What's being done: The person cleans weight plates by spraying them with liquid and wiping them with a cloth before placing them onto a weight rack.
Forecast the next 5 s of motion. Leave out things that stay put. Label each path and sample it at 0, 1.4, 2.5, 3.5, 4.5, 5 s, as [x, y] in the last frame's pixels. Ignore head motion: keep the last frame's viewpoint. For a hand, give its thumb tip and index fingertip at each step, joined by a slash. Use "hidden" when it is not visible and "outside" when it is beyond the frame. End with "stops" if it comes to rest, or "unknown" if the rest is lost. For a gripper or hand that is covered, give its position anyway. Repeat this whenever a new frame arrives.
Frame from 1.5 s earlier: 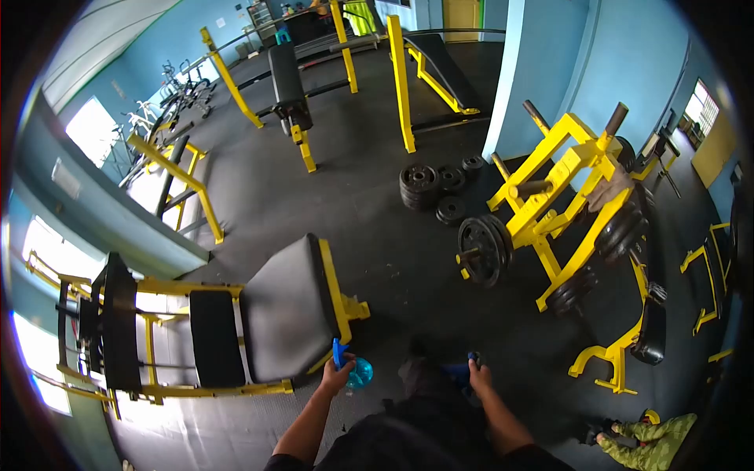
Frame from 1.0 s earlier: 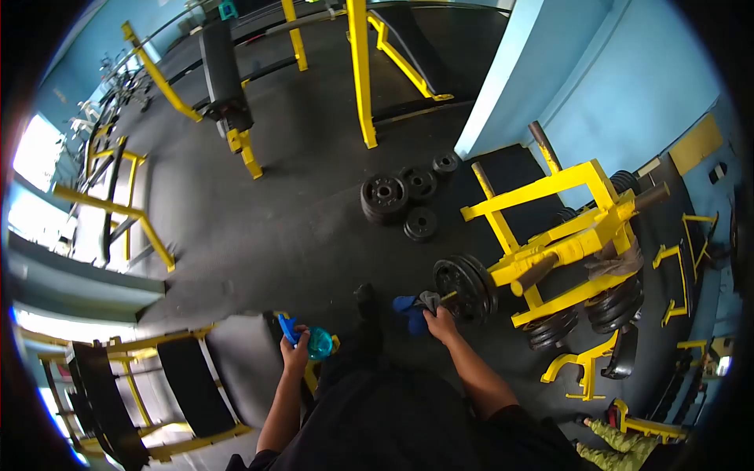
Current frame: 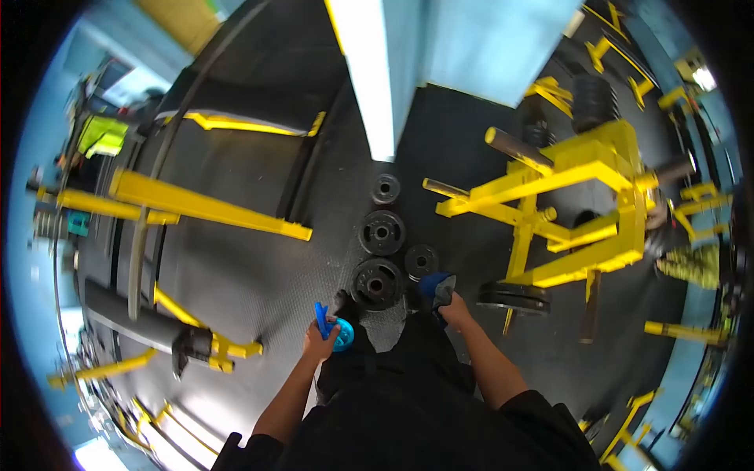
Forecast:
blue spray bottle: [337, 332] [337, 267] [351, 300] [376, 316] stops
gray and blue cloth: [435, 293] [391, 302] [418, 292] [409, 296] stops
left hand: [339, 327]/[330, 321] [337, 264]/[334, 258] [354, 300]/[348, 293] [356, 294]/[355, 289] [354, 285]/[350, 274] [352, 284]/[342, 269]
right hand: [440, 308]/[446, 291] [392, 301]/[398, 299] [417, 297]/[422, 296] [372, 307]/[378, 297] [370, 302]/[375, 297] [370, 299]/[375, 296]

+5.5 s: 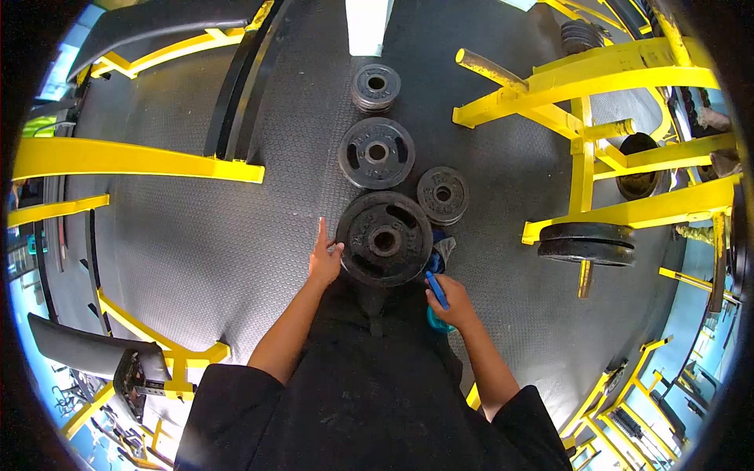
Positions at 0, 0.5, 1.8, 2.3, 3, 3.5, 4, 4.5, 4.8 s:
blue spray bottle: [438, 312] [415, 306] [478, 270] stops
gray and blue cloth: [441, 252] [441, 252] [460, 243] [425, 263] [415, 232] [389, 224] [409, 235] [383, 236] [426, 230]
left hand: [341, 245]/[319, 218] [329, 239]/[327, 231] [466, 269]/[462, 260] [399, 312]/[402, 299] [340, 266]/[337, 245] [337, 260]/[336, 251] [341, 260]/[338, 246] stops
right hand: [427, 291]/[429, 280] [406, 300]/[407, 279] [485, 289]/[498, 281] [423, 264]/[431, 258] [390, 266]/[397, 251] [358, 258]/[353, 239] [382, 261]/[398, 236] [363, 285]/[359, 264] [405, 258]/[416, 241]

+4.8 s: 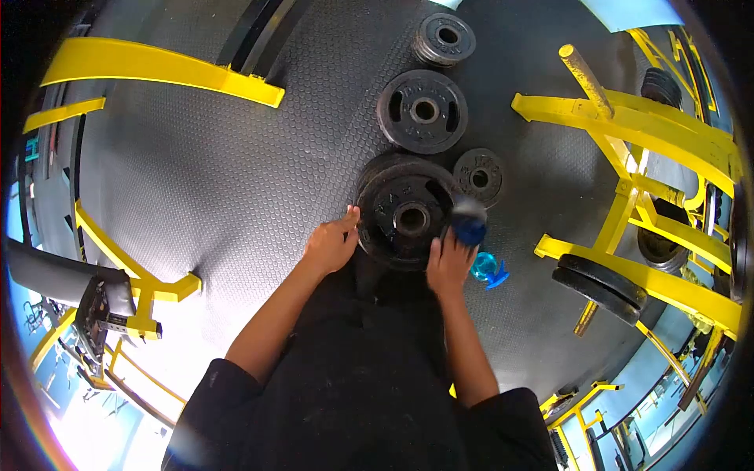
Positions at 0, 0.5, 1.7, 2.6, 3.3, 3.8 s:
gray and blue cloth: [467, 224] [412, 185] [455, 271] [423, 170] [403, 253] [413, 183]
left hand: [354, 232]/[359, 208] [339, 231]/[351, 214] [395, 232]/[360, 178] [393, 231]/[359, 181] [394, 231]/[367, 174] [328, 239]/[362, 253]
right hand: [430, 244]/[446, 228] [347, 218]/[356, 184] [478, 272]/[476, 261] [385, 177]/[394, 168] [453, 236]/[452, 247] [357, 195]/[367, 186]

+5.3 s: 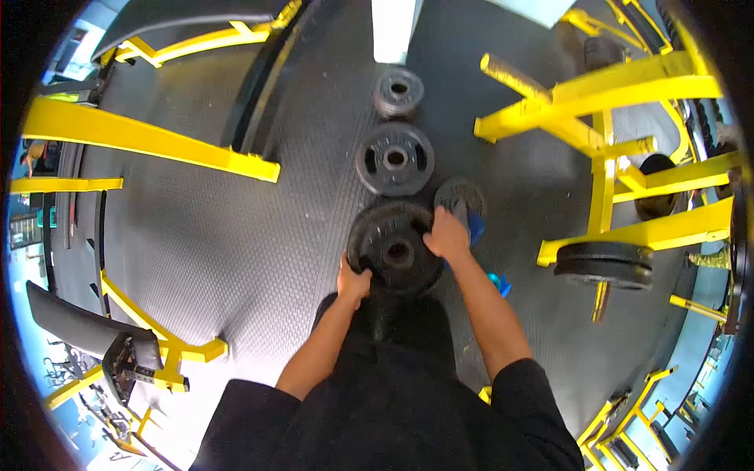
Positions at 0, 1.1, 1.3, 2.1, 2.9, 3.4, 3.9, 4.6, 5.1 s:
gray and blue cloth: [468, 220] [459, 255] [458, 254] [451, 261] [495, 325] [429, 254] [404, 226] [429, 249] [395, 237]
large black weight plate: [397, 251] [388, 249] [391, 257] [390, 258] [393, 259] [392, 259] [376, 259] [389, 259] [385, 255]
left hand: [369, 274]/[344, 255] [352, 260]/[344, 232] [346, 270]/[346, 242] [338, 255]/[346, 238] [357, 260]/[339, 263] [342, 259]/[341, 258] [340, 258]/[340, 251] [323, 261]/[346, 262] [326, 258]/[347, 262]
right hand: [426, 239]/[438, 219] [433, 274]/[426, 265] [433, 279]/[425, 272] [432, 284]/[423, 275] [518, 311]/[518, 312] [418, 285]/[426, 268] [352, 253]/[361, 222] [388, 268]/[409, 244] [358, 246]/[361, 218]

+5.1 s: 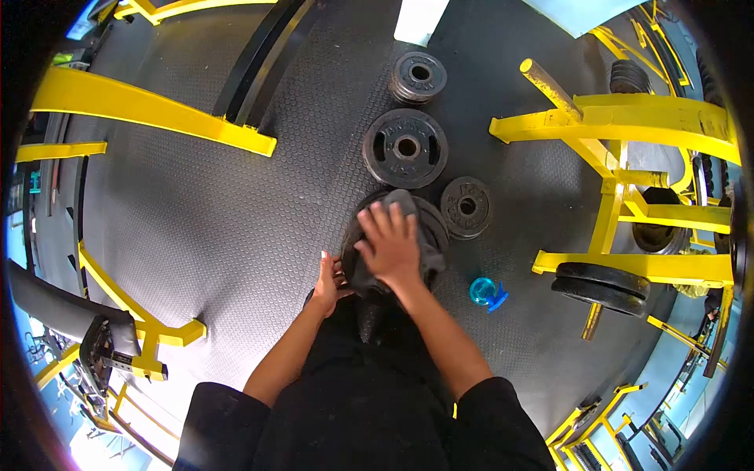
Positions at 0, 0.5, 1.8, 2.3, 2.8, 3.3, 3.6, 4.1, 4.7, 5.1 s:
gray and blue cloth: [406, 239] [423, 310] [376, 358] hidden hidden hidden hidden hidden hidden hidden
large black weight plate: [389, 253] [395, 257] [396, 267] hidden hidden hidden hidden hidden hidden hidden
left hand: [325, 252]/[345, 256] [357, 251]/[340, 234] [352, 202]/[341, 169] unknown
right hand: [365, 244]/[371, 213] [436, 285]/[445, 278] [450, 345]/[470, 360] unknown

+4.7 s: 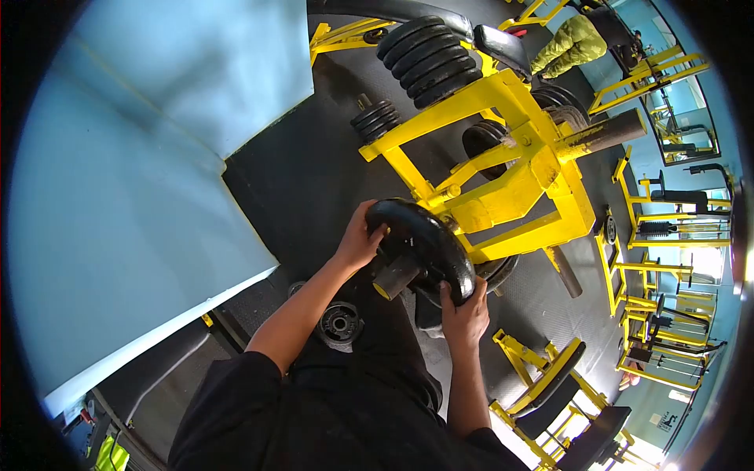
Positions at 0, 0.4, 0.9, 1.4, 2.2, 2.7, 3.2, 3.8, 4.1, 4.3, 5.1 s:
blue spray bottle: [437, 320] [437, 320] [437, 320] [437, 320] [437, 320] [437, 320] [437, 320] [437, 320] [433, 326] [427, 355] [427, 373]
gray and blue cloth: [429, 313] [447, 290] [447, 289] [428, 339] [372, 434] [374, 407] [389, 376] [382, 379] [374, 385] [377, 381] [369, 392]
large black weight plate: [421, 250] [442, 231] [444, 232] [450, 212] stops
left hand: [387, 228]/[381, 204] [410, 206]/[403, 187] [406, 208]/[394, 189] [326, 341]/[318, 332] [360, 436]/[356, 428] [377, 424]/[374, 419] [399, 394]/[397, 388] [374, 397]/[370, 393] [372, 405]/[363, 400] [386, 390]/[375, 388] [355, 404]/[350, 405]
right hand: [444, 286]/[472, 280] [465, 262]/[491, 257] [459, 270]/[492, 260] [435, 338]/[439, 327] [380, 440]/[382, 435] [394, 403]/[393, 397] [409, 372]/[406, 362] [438, 324]/[446, 314] [435, 330]/[436, 324] [430, 358]/[429, 351] [415, 374]/[412, 364]

